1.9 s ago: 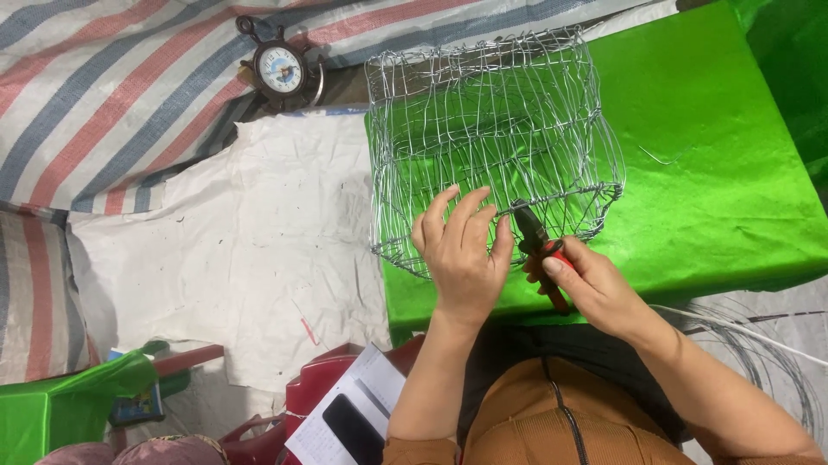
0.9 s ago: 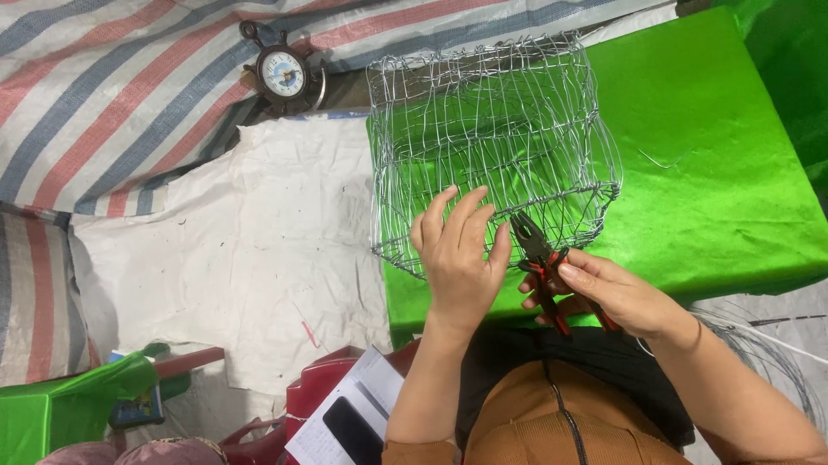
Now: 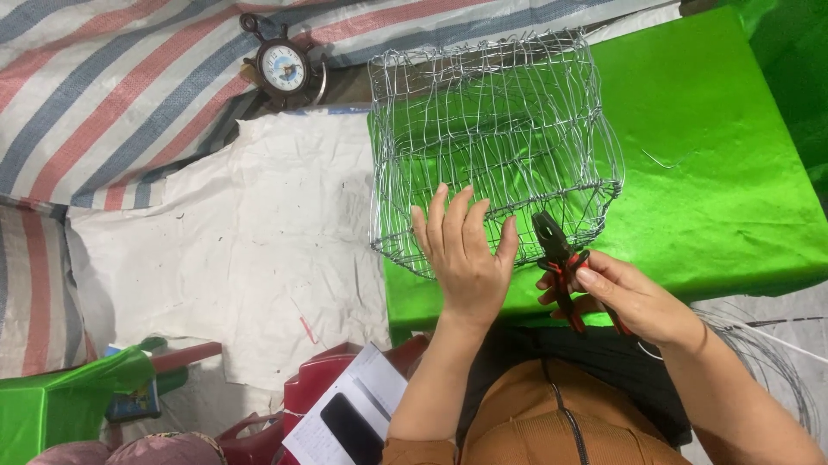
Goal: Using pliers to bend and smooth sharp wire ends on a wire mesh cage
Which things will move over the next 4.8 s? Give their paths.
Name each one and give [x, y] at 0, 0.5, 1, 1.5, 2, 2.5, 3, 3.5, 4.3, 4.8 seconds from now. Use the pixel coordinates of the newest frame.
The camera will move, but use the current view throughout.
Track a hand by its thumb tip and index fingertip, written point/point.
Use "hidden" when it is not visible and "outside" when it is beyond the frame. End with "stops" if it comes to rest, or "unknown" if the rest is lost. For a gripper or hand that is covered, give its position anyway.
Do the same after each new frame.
left hand: [506, 213]/[484, 201] [502, 215]/[486, 198] [505, 249]/[482, 231] [516, 243]/[489, 214] [515, 244]/[494, 213] [498, 249]/[489, 222] [499, 243]/[488, 217] [481, 205]/[493, 201] [488, 213]/[490, 202] [486, 213]/[490, 203]
right hand: [584, 272]/[554, 276] [582, 271]/[551, 276] [583, 276]/[556, 282] [558, 270]/[558, 292] [550, 273]/[559, 288] [576, 281]/[558, 287] [563, 263]/[558, 285] [565, 260]/[561, 283] [571, 267]/[550, 281] [569, 252]/[539, 299]

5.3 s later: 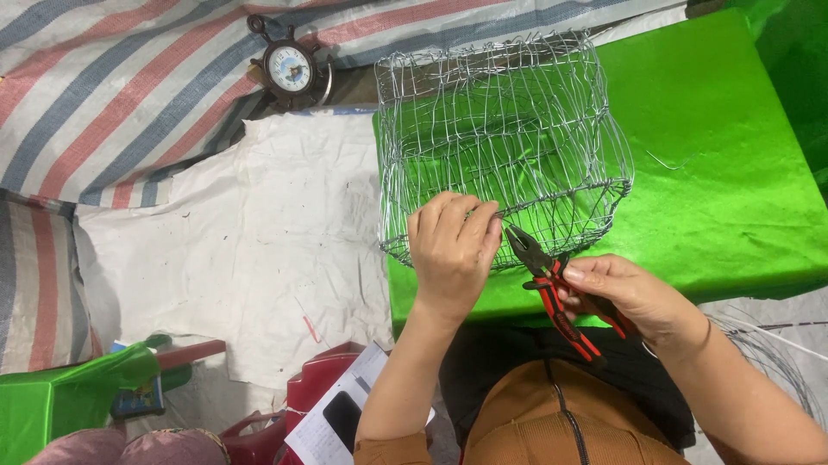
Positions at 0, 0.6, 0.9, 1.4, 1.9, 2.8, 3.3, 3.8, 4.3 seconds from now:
red and black pliers: [549, 274] [547, 264] [547, 261] [551, 261] [556, 263] [556, 265] [554, 262] [562, 236] [568, 267]
left hand: [491, 214]/[492, 203] [490, 214]/[491, 202] [490, 213]/[491, 202] [495, 216]/[498, 205] [499, 217]/[502, 209] [498, 215]/[501, 207] [500, 216]/[502, 206] [510, 216]/[512, 215] [497, 217]/[501, 205]
right hand: [569, 275]/[565, 296] [567, 260]/[559, 283] [568, 256]/[558, 281] [572, 253]/[558, 281] [578, 259]/[566, 283] [581, 260]/[566, 288] [580, 254]/[564, 283] [580, 235]/[566, 253] [592, 265]/[585, 293]

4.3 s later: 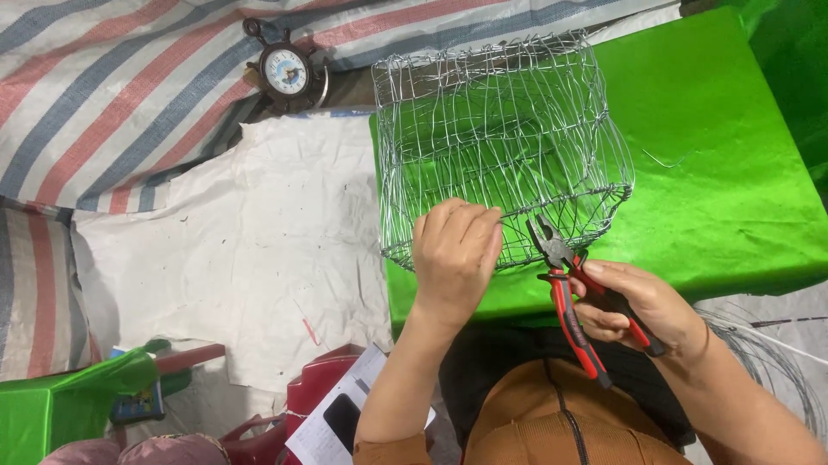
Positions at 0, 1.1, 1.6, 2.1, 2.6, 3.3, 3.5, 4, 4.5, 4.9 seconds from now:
red and black pliers: [565, 267] [557, 268] [553, 269] [577, 276] [561, 273] [550, 261] [549, 257] [562, 263] [592, 251] [560, 271]
left hand: [494, 219]/[498, 207] [504, 226]/[498, 192] [490, 226]/[493, 199] [493, 229]/[491, 206] [507, 213]/[503, 202] [513, 206]/[504, 207] [513, 205]/[504, 208] [515, 210]/[509, 204] [512, 220]/[510, 212] [474, 246]/[473, 244]
right hand: [590, 266]/[583, 294] [583, 263]/[578, 292] [580, 263]/[572, 293] [603, 275]/[589, 301] [587, 275]/[578, 299] [568, 270]/[570, 291] [566, 275]/[578, 292] [589, 281]/[583, 294] [624, 254]/[591, 267] [585, 279]/[573, 296]

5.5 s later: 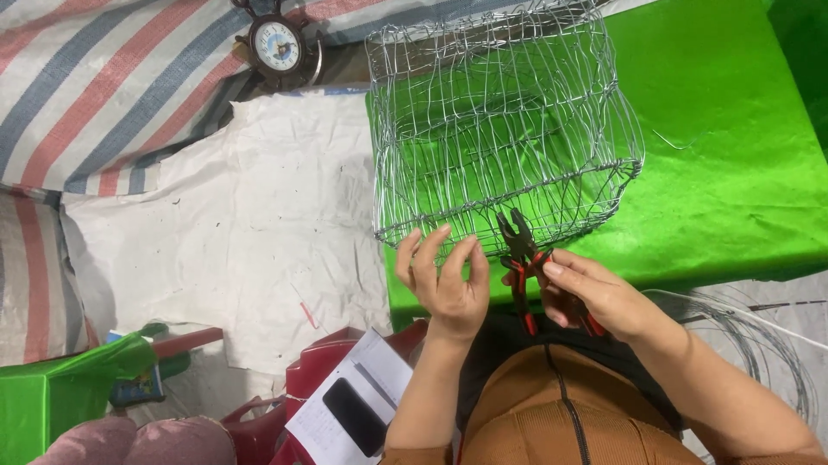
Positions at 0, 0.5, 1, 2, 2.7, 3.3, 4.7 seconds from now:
red and black pliers: [529, 264] [524, 262] [519, 263] [518, 273] [514, 259] [512, 259] [508, 276]
left hand: [476, 243]/[475, 242] [450, 233]/[447, 228] [460, 221]/[460, 200] [463, 218]/[463, 198] [466, 220]/[463, 197] stops
right hand: [555, 265]/[540, 285] [543, 247]/[534, 275] [544, 251]/[535, 279] [538, 261]/[525, 288] [538, 251]/[521, 280] [530, 244]/[515, 272] [530, 248]/[500, 291]

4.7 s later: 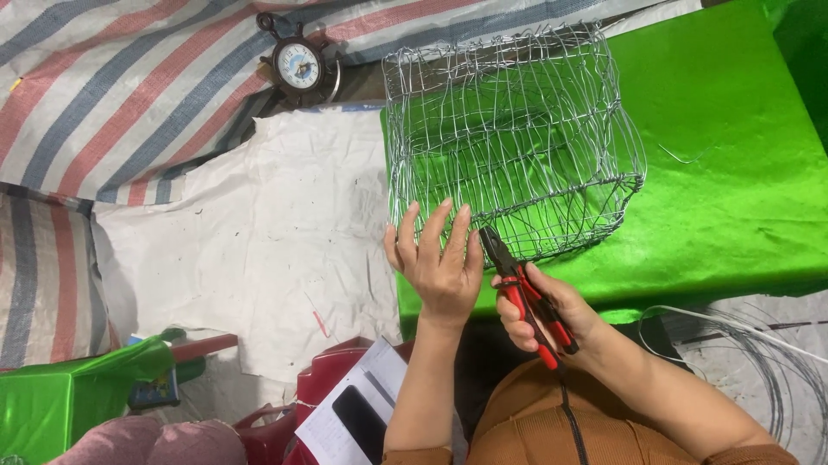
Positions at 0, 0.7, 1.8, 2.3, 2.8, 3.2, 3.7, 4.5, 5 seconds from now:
red and black pliers: [515, 282] [512, 286] [611, 279] [590, 301] [584, 308] [579, 299] stops
left hand: [476, 230]/[471, 209] [479, 231]/[474, 209] [479, 237]/[471, 218] [498, 271]/[502, 257] [514, 270]/[515, 260] [525, 259]/[526, 243] [553, 234]/[534, 229] [527, 237]/[526, 224] [500, 254]/[490, 231]
right hand: [536, 255]/[507, 296] [524, 307]/[485, 278] [624, 293]/[587, 263] [599, 311]/[572, 288] [601, 301]/[574, 316] [582, 324]/[569, 312] [589, 318]/[573, 311] stops

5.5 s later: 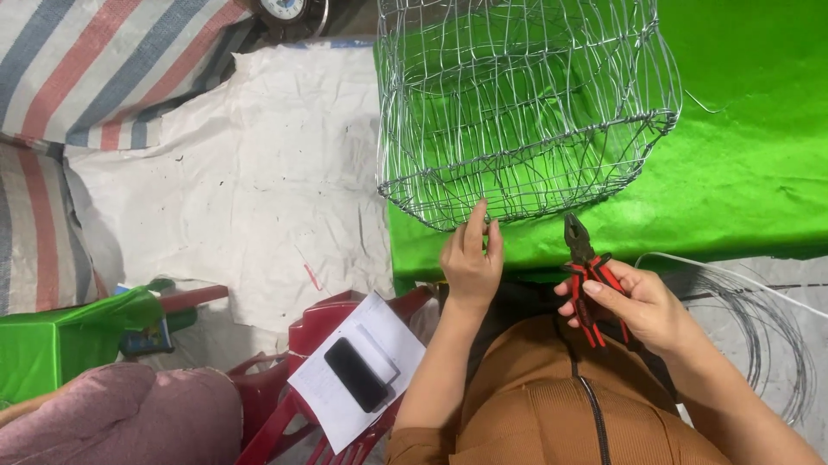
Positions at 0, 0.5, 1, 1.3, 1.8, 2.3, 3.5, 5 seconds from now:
red and black pliers: [587, 265] [582, 264] [572, 267] [572, 268] [571, 270] [568, 270] [568, 270] [551, 280]
left hand: [489, 221]/[478, 200] [449, 233]/[431, 218] [442, 225]/[438, 214] [438, 213]/[443, 205] [440, 209]/[445, 205] [439, 208]/[444, 207] [434, 213]/[438, 205] [482, 227]/[487, 213]
right hand: [593, 288]/[575, 283] [589, 287]/[569, 282] [582, 290]/[561, 282] [581, 291]/[561, 284] [579, 291]/[559, 284] [575, 288]/[559, 283] [577, 292]/[556, 284] [558, 298]/[546, 296]

